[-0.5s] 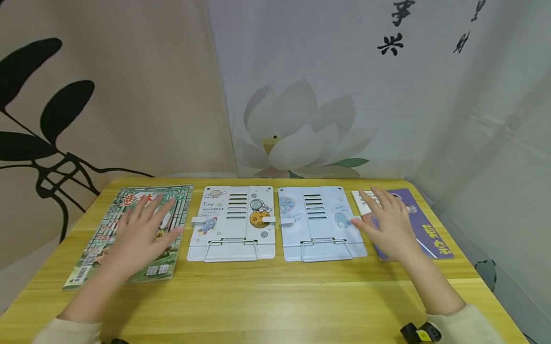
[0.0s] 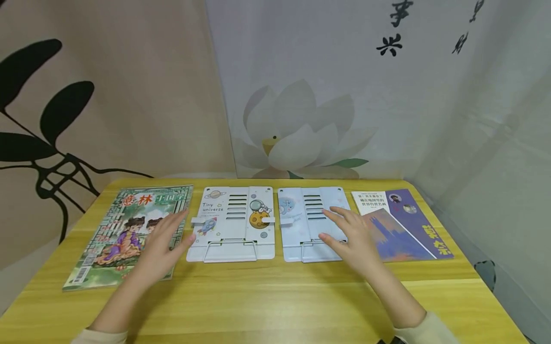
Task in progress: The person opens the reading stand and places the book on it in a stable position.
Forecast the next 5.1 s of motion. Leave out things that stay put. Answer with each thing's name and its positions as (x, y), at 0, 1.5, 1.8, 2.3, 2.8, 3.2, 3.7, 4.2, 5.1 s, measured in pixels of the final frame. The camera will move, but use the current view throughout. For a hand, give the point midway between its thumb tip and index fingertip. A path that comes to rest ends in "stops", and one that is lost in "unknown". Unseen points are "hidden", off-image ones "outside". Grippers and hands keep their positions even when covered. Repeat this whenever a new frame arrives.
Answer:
left hand: (188, 221) (205, 246) (205, 247) (205, 248) (205, 248) (205, 250) (194, 229) (196, 205) (199, 204)
right hand: (315, 223) (248, 248) (248, 248) (249, 248) (249, 247) (250, 248) (259, 227) (270, 205) (264, 201)

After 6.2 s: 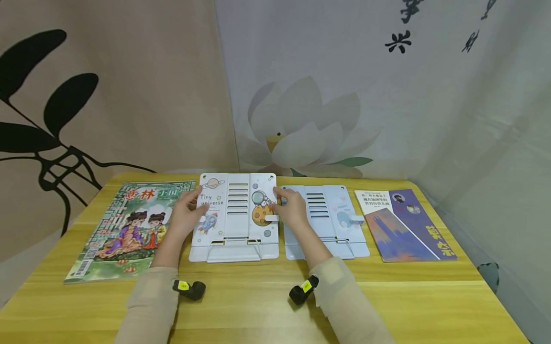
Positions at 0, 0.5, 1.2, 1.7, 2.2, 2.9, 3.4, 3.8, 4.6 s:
white reading stand with astronaut print: (237, 216) (235, 214) (233, 213) (232, 216) (230, 221) (223, 227) (218, 229) (213, 231) (212, 228)
left hand: (200, 194) (198, 188) (194, 182) (193, 181) (195, 178) (201, 172) (207, 176) (207, 180) (203, 180)
right hand: (266, 196) (266, 193) (268, 192) (271, 197) (269, 207) (243, 232) (223, 238) (214, 239) (243, 227)

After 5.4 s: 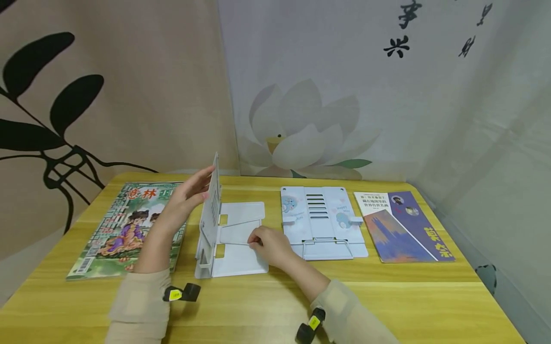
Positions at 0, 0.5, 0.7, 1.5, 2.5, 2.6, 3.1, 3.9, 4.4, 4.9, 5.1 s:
white reading stand with astronaut print: (214, 226) (217, 226) (221, 226) (235, 229) (234, 226) (234, 226) (233, 226) (229, 229) (231, 227) (231, 220) (233, 217)
left hand: (207, 179) (213, 180) (220, 181) (248, 187) (248, 167) (248, 168) (247, 168) (220, 170) (207, 174) (200, 175) (199, 173)
right hand: (245, 245) (247, 242) (248, 241) (248, 240) (239, 234) (235, 236) (237, 234) (257, 221) (269, 203) (269, 187) (268, 182)

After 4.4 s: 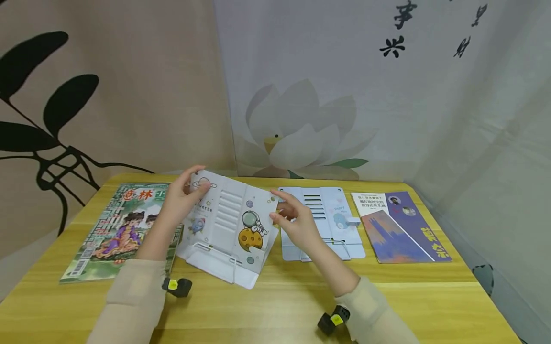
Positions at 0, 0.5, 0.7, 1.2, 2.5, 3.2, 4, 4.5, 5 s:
white reading stand with astronaut print: (227, 227) (227, 222) (229, 218) (228, 212) stops
left hand: (203, 175) (196, 175) (195, 173) (195, 169) (132, 191) (99, 217) (99, 225) (100, 225) (94, 221)
right hand: (266, 203) (265, 187) (265, 182) (265, 175) (213, 221) (172, 249) (167, 249) (167, 253) (166, 254)

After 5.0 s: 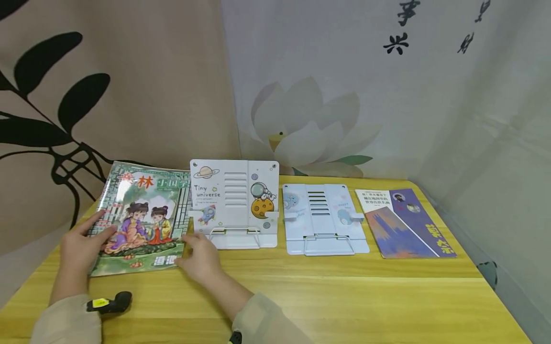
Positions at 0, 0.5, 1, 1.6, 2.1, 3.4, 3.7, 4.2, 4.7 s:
green illustrated magazine: (139, 218) (135, 213) (121, 208) (117, 170) (148, 149) (228, 139) (228, 139) (230, 155) (229, 165)
left hand: (104, 216) (93, 215) (77, 211) (69, 185) (98, 172) (182, 160) (183, 159) (185, 167) (186, 173)
right hand: (173, 248) (169, 246) (160, 241) (173, 218) (209, 197) (266, 174) (266, 174) (263, 180) (265, 181)

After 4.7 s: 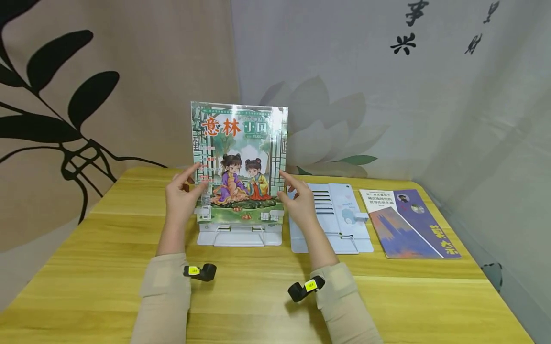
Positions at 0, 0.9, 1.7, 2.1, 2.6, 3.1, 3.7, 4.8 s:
green illustrated magazine: (239, 165) (241, 180) stops
left hand: (199, 172) (200, 176) (222, 168) (266, 186) (300, 214) (309, 237) (308, 241) (313, 248)
right hand: (274, 181) (276, 184) (312, 195) (335, 208) (353, 231) (349, 241) (348, 242) (351, 250)

